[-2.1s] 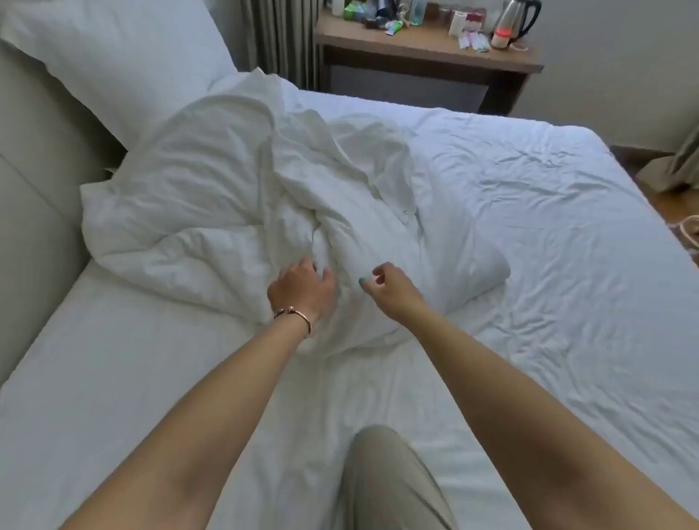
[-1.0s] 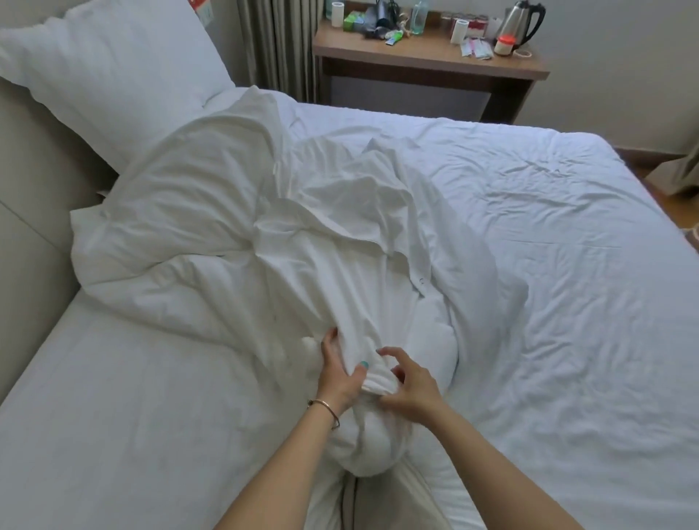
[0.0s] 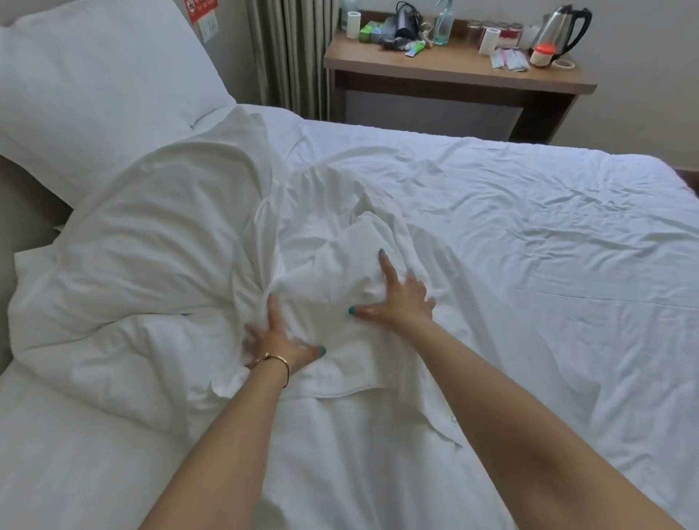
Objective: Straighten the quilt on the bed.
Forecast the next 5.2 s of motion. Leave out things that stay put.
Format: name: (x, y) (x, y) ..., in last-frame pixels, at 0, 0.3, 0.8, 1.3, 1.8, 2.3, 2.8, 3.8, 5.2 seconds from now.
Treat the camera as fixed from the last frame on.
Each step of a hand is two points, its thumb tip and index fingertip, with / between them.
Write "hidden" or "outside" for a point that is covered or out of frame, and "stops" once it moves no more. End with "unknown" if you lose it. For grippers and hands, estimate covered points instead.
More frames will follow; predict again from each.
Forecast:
white quilt: (295, 311) (292, 313) (208, 480) hidden hidden (357, 455) (357, 455) (354, 396) (584, 495)
left hand: (325, 347)/(274, 294) (319, 365)/(274, 330) outside/(369, 458) unknown
right hand: (352, 311)/(384, 255) (360, 334)/(381, 287) outside/(552, 468) unknown

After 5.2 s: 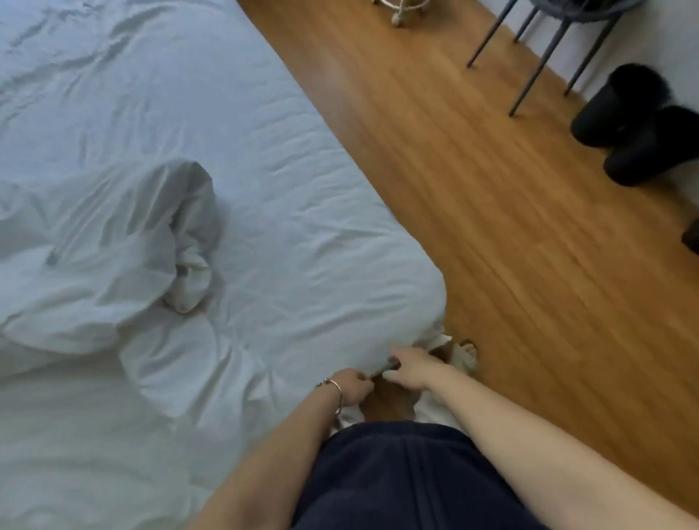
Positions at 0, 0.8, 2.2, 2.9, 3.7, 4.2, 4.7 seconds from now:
white quilt: (93, 317) (93, 317) (93, 317) (93, 317) outside (10, 101) (55, 51)
left hand: (373, 383)/(367, 392) (520, 233)/(507, 240) (225, 50)/(214, 74) (27, 255)/outside (113, 34)/(66, 40) outside outside
right hand: (384, 373)/(388, 360) (554, 256)/(552, 263) (234, 15)/(217, 26) (56, 156)/(42, 166) (30, 73)/outside outside outside

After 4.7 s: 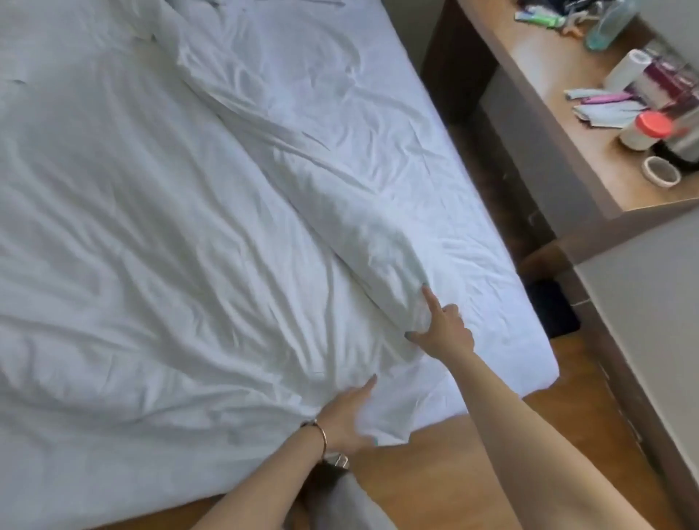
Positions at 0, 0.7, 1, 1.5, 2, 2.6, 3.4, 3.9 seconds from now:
white quilt: (186, 219) (219, 237) (252, 239) (252, 246) (307, 243) (430, 247) (329, 264) (208, 298)
left hand: (380, 438)/(375, 370) (405, 306)/(388, 266) (429, 284)/(397, 253) (419, 300)/(373, 265) (478, 290)/(451, 254) (594, 365)/(576, 310) (446, 362)/(440, 334) outside/(195, 493)
right hand: (406, 332)/(426, 286) (449, 289)/(482, 270) (437, 291)/(442, 256) (429, 281)/(416, 258) (482, 249)/(491, 251) (616, 332)/(616, 326) (523, 346)/(508, 319) (303, 481)/(287, 447)

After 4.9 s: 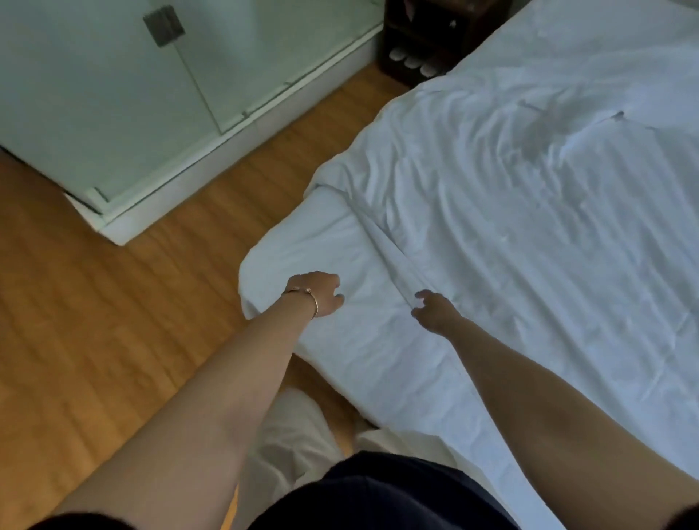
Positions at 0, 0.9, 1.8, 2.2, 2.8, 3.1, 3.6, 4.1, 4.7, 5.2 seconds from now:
white quilt: (546, 219) (492, 162) (476, 197) (429, 199) (404, 273) (607, 349) stops
left hand: (342, 293)/(336, 280) (346, 153)/(364, 152) (344, 193)/(366, 176) (267, 222)/(295, 212) (242, 303)/(270, 291) (239, 286)/(258, 284) (250, 164)/(245, 172) (347, 80)/(343, 87) (469, 32)/(461, 39) (580, 25)/(585, 35)
right hand: (413, 310)/(418, 295) (376, 204)/(382, 180) (388, 232)/(412, 203) (315, 259)/(330, 247) (265, 332)/(274, 318) (264, 319)/(272, 313) (266, 196)/(270, 200) (377, 119)/(398, 129) (466, 77)/(473, 95) (555, 55)/(565, 76)

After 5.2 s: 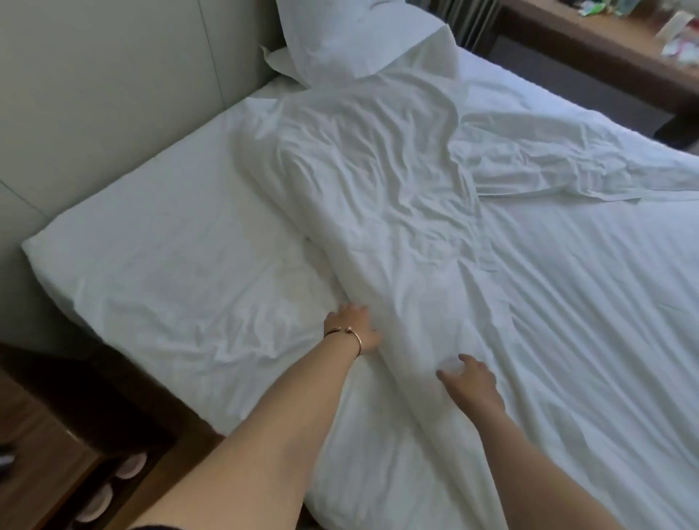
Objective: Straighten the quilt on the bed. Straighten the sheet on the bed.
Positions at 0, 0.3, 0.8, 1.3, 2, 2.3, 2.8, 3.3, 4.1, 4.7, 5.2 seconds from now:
white quilt: (502, 262) (502, 262) (438, 210) (428, 205) (397, 217) (339, 192) (323, 238) (299, 254) (585, 459) stops
left hand: (374, 326)/(365, 311) (409, 242)/(401, 221) (390, 254)/(382, 232) (385, 226)/(380, 219) (259, 215)/(285, 199) (213, 186)/(220, 186) (126, 263)/(108, 208) (16, 271)/(0, 232) (182, 372)/(185, 319) outside outside
right hand: (440, 372)/(461, 355) (429, 271)/(448, 265) (423, 220)/(466, 215) (400, 214)/(416, 200) (275, 249)/(303, 243) (233, 222)/(257, 205) (213, 327)/(260, 287) (184, 347)/(205, 323) (213, 389)/(244, 354) outside outside

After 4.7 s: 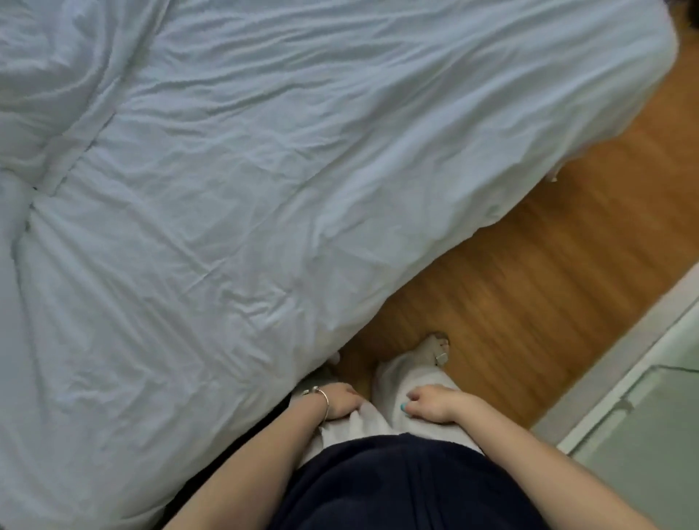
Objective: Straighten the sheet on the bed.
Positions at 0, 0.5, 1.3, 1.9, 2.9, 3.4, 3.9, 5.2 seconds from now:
left hand: (365, 406)/(359, 407) (538, 333)/(512, 327) outside/(692, 204) outside outside outside outside outside
right hand: (404, 410)/(413, 416) (557, 358)/(542, 365) outside outside outside outside outside outside

